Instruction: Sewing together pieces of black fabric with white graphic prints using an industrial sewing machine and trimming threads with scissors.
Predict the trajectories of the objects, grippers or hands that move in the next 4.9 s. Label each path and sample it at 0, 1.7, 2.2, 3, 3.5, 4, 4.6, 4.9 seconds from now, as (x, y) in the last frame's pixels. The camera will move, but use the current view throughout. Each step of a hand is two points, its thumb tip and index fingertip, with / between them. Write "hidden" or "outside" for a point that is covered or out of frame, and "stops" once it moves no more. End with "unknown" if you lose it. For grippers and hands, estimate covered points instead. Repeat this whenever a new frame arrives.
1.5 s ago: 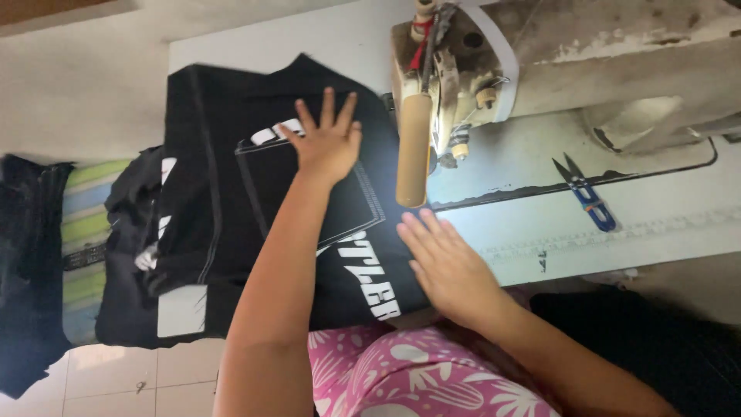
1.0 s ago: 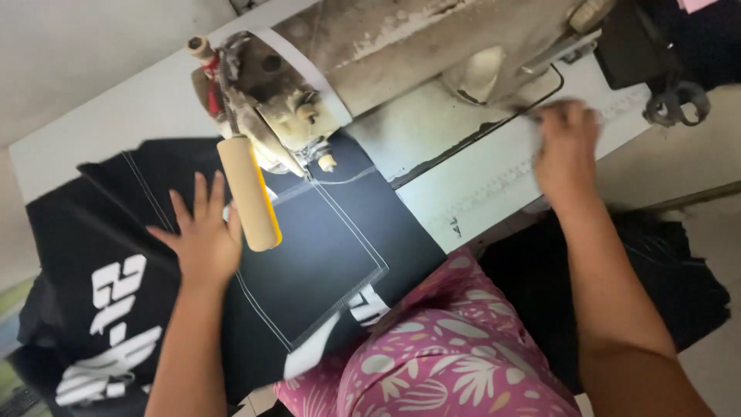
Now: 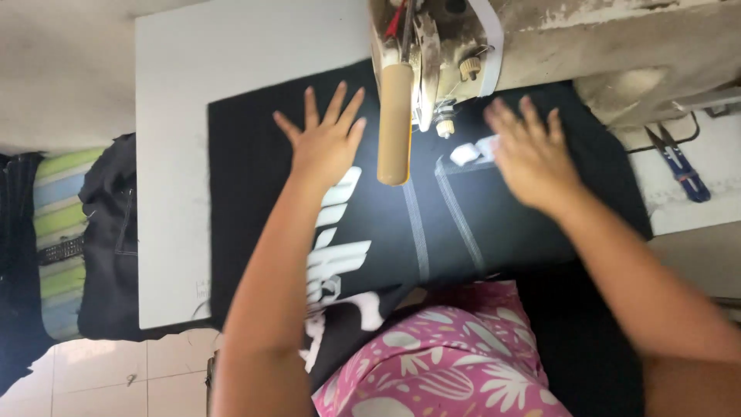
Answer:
black garment panel with white prints: (411, 197) (428, 186) stops
black pocket piece with white stitching: hidden hidden (275, 379) (288, 347) (352, 293) (358, 243) (348, 244) (346, 241)
left hand: (361, 125)/(359, 95) (184, 242)/(162, 219) (245, 386)/(224, 382) (277, 358)/(255, 333) (277, 235)/(267, 238) (282, 203)/(278, 213) (279, 210)/(273, 218) (278, 208)/(270, 220)
right hand: (495, 148)/(488, 113) (499, 173)/(505, 148) unknown

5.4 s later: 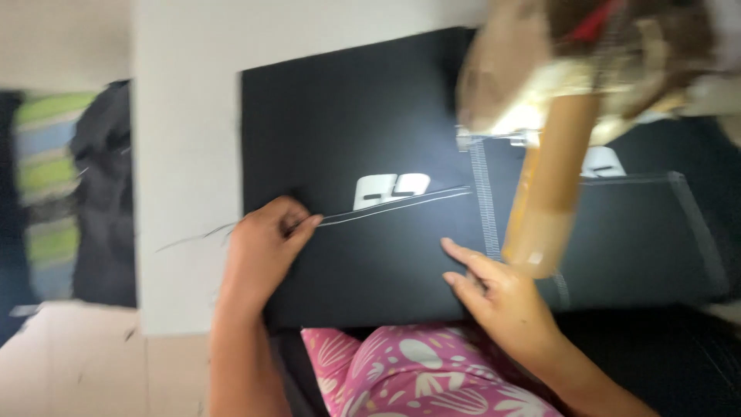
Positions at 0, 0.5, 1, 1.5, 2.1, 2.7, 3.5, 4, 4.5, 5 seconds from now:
left hand: (316, 222)/(304, 230) (317, 223)/(307, 234) (317, 221)/(306, 231) (313, 222)/(302, 234) (315, 221)/(305, 231) (311, 222)/(303, 232) (446, 208)/(451, 178) (456, 200)/(455, 194) (443, 198)/(446, 194) (443, 198)/(444, 187)
right hand: (452, 279)/(447, 241) (452, 267)/(459, 265) (454, 280)/(450, 244) (453, 277)/(449, 241) (451, 275)/(446, 239) (448, 280)/(444, 241) (444, 259)/(468, 268) (443, 262)/(474, 266) (442, 263)/(468, 267) (445, 255)/(463, 267)

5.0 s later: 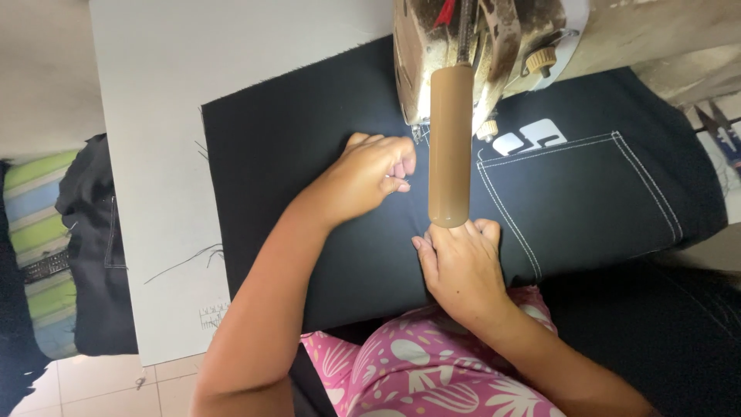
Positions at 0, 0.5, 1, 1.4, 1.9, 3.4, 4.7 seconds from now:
black pocket piece with white stitching: (365, 261) (356, 265) stops
left hand: (405, 189)/(403, 178) (396, 229)/(406, 198) (306, 240)/(282, 222) (284, 238)/(274, 246) (280, 241)/(274, 244) (413, 248)/(413, 201) (404, 244)/(406, 205)
right hand: (414, 241)/(433, 250) (412, 241)/(423, 232) (406, 230)/(401, 193) (402, 233)/(402, 193) (398, 238)/(400, 192) (512, 198)/(519, 153) (416, 264)/(433, 268)

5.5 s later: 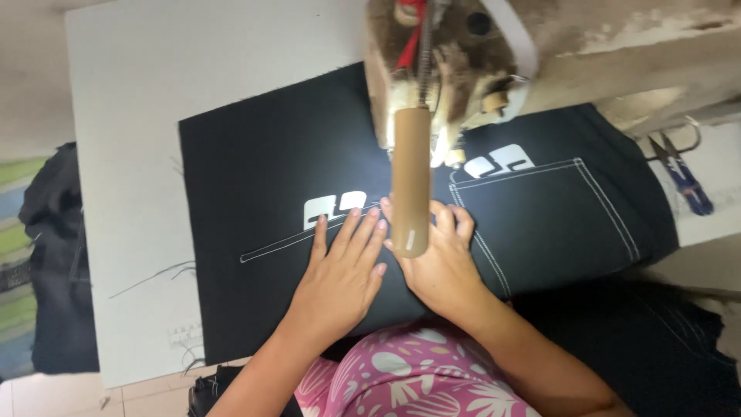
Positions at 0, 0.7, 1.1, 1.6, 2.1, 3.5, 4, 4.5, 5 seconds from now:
black garment panel with white prints: (417, 214) (417, 214) (417, 214) (416, 210) (421, 205) (439, 183) (442, 182) stops
black pocket piece with white stitching: (330, 284) (323, 283) (326, 283) (330, 286) (332, 282) (354, 252) stops
left hand: (384, 267)/(384, 226) (383, 269)/(382, 224) (387, 275)/(386, 224) (389, 278)/(387, 225) (395, 275)/(391, 223) (405, 229)/(400, 176) (402, 223)/(398, 172) (407, 227)/(400, 174) (398, 223)/(392, 176)
right hand: (388, 241)/(385, 212) (385, 240)/(380, 201) (391, 246)/(384, 203) (465, 193)/(455, 169) (469, 181)/(467, 151) (528, 151)/(507, 147) unknown

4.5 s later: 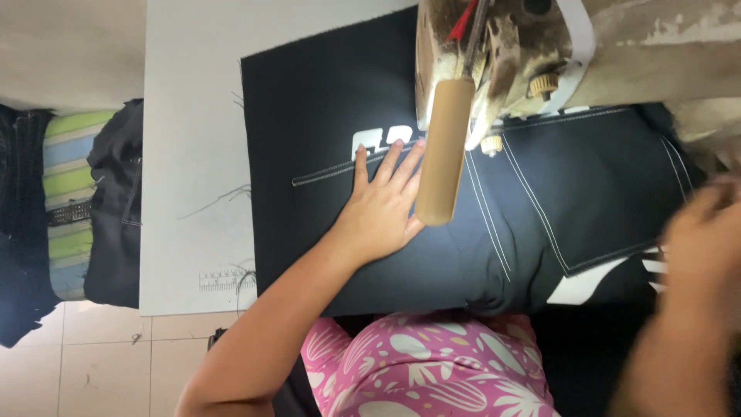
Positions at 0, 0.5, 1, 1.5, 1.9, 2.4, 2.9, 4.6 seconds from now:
black garment panel with white prints: (472, 180) (474, 174) (470, 172) (469, 178) (469, 179) (463, 158) (467, 166) (468, 162)
left hand: (432, 215)/(433, 161) (423, 209)/(424, 161) (305, 176)/(301, 178) (307, 177)/(294, 183) (302, 173)/(291, 180) (299, 167)/(287, 179) (303, 170)/(294, 162) (431, 250)/(426, 183)
right hand: (720, 183)/(721, 186) (431, 289)/(423, 260) (432, 303)/(403, 287) (429, 299)/(408, 284) (428, 299)/(404, 284) (422, 294)/(400, 281) (424, 296)/(399, 284) (579, 258)/(581, 248)

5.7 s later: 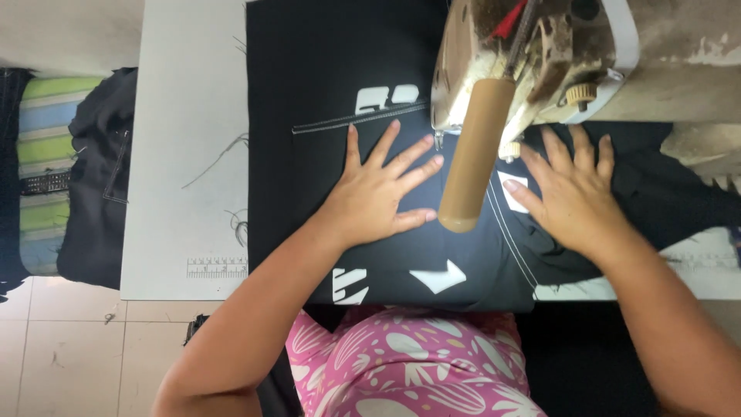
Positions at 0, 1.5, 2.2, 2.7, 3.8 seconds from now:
left hand: (434, 217)/(440, 159) (428, 210)/(433, 165) (309, 125)/(300, 113) (298, 117)/(299, 123) (409, 254)/(415, 238)
right hand: (510, 186)/(519, 147) (436, 242)/(455, 253) (452, 264)/(438, 249) (445, 257)/(437, 249) (440, 247)/(436, 238)

